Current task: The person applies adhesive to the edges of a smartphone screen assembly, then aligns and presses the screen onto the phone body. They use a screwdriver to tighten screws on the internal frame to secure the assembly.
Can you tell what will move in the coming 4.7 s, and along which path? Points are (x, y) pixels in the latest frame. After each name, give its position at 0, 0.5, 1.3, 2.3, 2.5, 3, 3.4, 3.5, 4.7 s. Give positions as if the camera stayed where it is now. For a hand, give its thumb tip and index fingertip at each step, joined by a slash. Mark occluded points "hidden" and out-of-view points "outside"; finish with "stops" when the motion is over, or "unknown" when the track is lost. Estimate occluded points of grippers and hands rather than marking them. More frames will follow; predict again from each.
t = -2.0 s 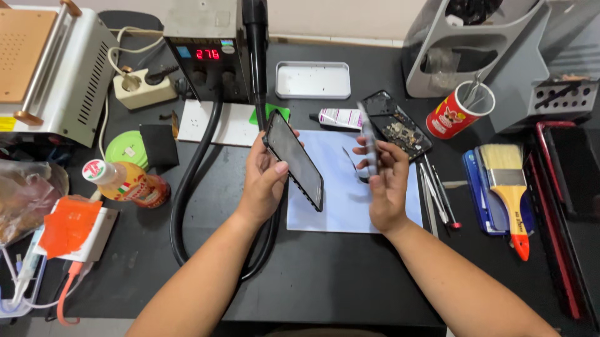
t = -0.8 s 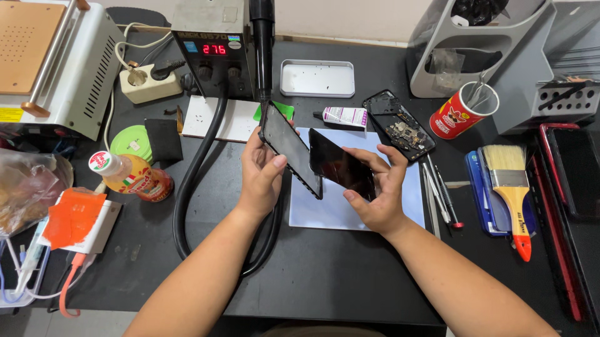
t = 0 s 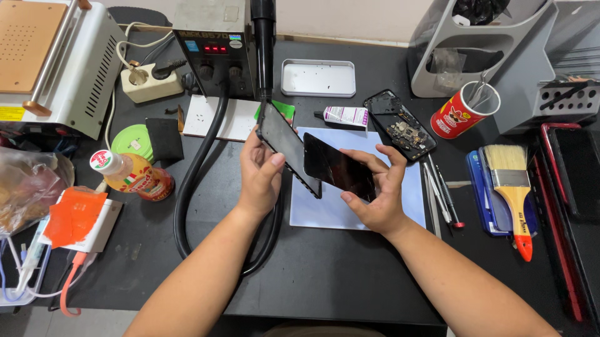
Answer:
phone body with battery and metal frame: (287, 150) (315, 160) (321, 164) (325, 170) (325, 170) (325, 172) (326, 171) (329, 173) (325, 157)
black phone screen panel: (338, 168) (374, 152) (332, 164) (330, 172) (330, 172) (330, 173) (331, 171) (334, 172) (326, 154)
left hand: (281, 157)/(283, 122) (314, 173)/(308, 132) (326, 184)/(317, 139) (331, 195)/(326, 144) (330, 195)/(325, 145) (332, 195)/(328, 146) (332, 192)/(327, 146) (331, 188)/(325, 144) (295, 141)/(290, 124)
right hand: (343, 194)/(377, 147) (367, 184)/(386, 140) (335, 202)/(337, 163) (335, 207)/(338, 168) (335, 207)/(337, 168) (336, 209)/(337, 169) (340, 214)/(336, 169) (333, 223)/(335, 170) (375, 164)/(361, 167)

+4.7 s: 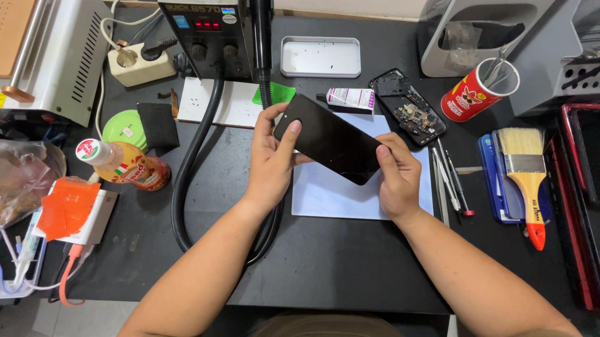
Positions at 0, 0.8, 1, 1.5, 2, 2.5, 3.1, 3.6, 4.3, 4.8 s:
phone body with battery and metal frame: (328, 142) (322, 131) (328, 127) (310, 118) (314, 119) (325, 132) (336, 154) (340, 148) (339, 149) (343, 135)
black phone screen panel: (329, 139) (323, 129) (329, 125) (310, 115) (314, 117) (326, 130) hidden hidden hidden hidden
left hand: (295, 125)/(290, 106) (276, 117)/(273, 103) (273, 120)/(278, 99) (255, 115)/(264, 95) (259, 115)/(266, 95) (272, 118)/(281, 97) (289, 127)/(317, 122) (293, 127)/(324, 136) (292, 130)/(321, 139) (324, 152)/(330, 128)
right hand: (381, 150)/(365, 153) (361, 169)/(360, 184) (365, 166)/(362, 183) (360, 155)/(360, 144) (361, 152)/(366, 140) (397, 132)/(349, 134) (332, 190)/(358, 140) (333, 179)/(364, 132) (333, 181)/(362, 134) (332, 177)/(374, 127)

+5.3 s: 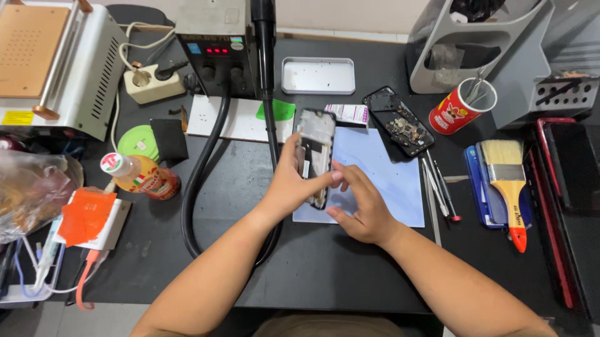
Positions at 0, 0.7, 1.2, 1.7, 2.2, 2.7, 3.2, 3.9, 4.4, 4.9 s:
phone body with battery and metal frame: (314, 157) (346, 169) (348, 172) (349, 179) (350, 182) (350, 180) (336, 168) (351, 184) stops
left hand: (335, 177)/(311, 134) (341, 197)/(335, 148) (339, 199)/(342, 148) (341, 206)/(348, 156) (341, 208)/(348, 159) (343, 208)/(343, 152) (334, 168)/(329, 146) (341, 202)/(348, 161) (339, 202)/(345, 171) (337, 205)/(341, 175)
right hand: (330, 209)/(337, 163) (387, 155)/(390, 149) (431, 128)/(430, 132) (405, 132)/(413, 121) (397, 127)/(401, 124) (397, 127)/(405, 121) (336, 200)/(335, 171) (374, 183)/(350, 165) (396, 147)/(401, 136) (402, 140)/(401, 130)

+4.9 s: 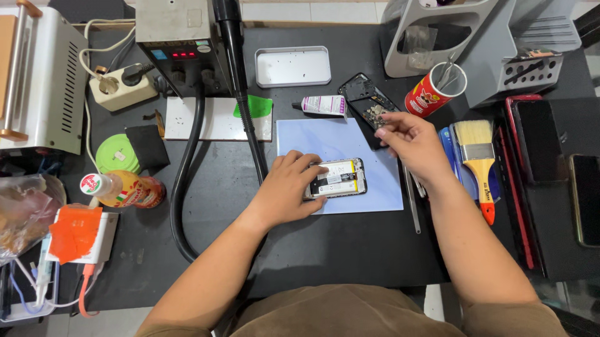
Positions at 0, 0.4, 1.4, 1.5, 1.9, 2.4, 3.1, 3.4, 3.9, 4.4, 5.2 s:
small phone circuit board: (382, 125) (371, 141) (360, 166) (359, 168) stops
small black speaker cover: hidden hidden hidden hidden hidden hidden hidden hidden hidden (380, 98) (383, 144)
right hand: (380, 132)/(379, 121) (372, 149)/(366, 130) (363, 173)/(360, 157) (362, 176)/(358, 160) (362, 177)/(359, 164) (362, 175)/(360, 164) (372, 175)/(369, 162) (398, 141)/(397, 134) (389, 115)/(390, 105) (389, 103)/(386, 93) (379, 154)/(383, 136)

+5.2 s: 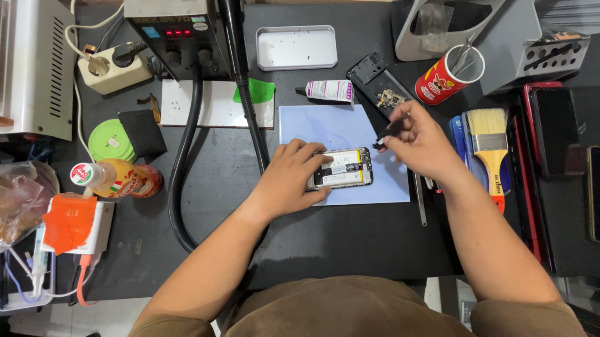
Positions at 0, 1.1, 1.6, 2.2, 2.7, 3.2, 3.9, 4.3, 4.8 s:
phone body with battery and metal frame: (337, 168) (336, 168) (335, 168) (334, 168) (333, 169) (324, 168) stops
small black speaker cover: (391, 132) (369, 167) (367, 168) (365, 167) stops
left hand: (325, 192)/(327, 161) (326, 191)/(329, 160) (326, 191)/(329, 160) (325, 194)/(347, 168) (332, 197)/(348, 167) (348, 215)/(360, 176) (344, 215)/(357, 174) stops
right hand: (387, 142)/(392, 123) (369, 174)/(364, 154) (368, 184)/(360, 150) (367, 183)/(366, 159) (370, 181)/(366, 159) (373, 175)/(361, 159) (418, 155)/(424, 139) (410, 154)/(418, 140) (409, 155)/(420, 143)

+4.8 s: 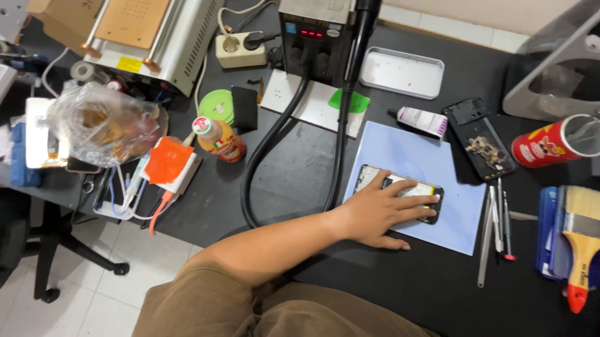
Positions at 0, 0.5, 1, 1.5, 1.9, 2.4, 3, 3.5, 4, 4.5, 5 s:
red-capped precision screwdriver: (505, 220) (505, 220) (505, 220) (505, 220) (519, 223) (526, 198) (495, 184) (477, 190) (473, 196) stops
left hand: (408, 247)/(432, 211) (411, 245)/(437, 210) (411, 247)/(434, 211) (418, 244)/(431, 212) (418, 236)/(429, 213) (419, 240)/(430, 220) (421, 230)/(425, 219) (426, 221)/(423, 207) (425, 213)/(422, 207) (419, 207)/(417, 203) (421, 205)/(422, 201)
right hand: (495, 214)/(511, 206) (485, 217)/(503, 212) (530, 253)/(554, 257) (512, 228)/(522, 231) (512, 227)/(521, 229) (510, 186)/(528, 186) (486, 180)/(517, 165) (470, 187)/(514, 170) (458, 194)/(508, 180) stops

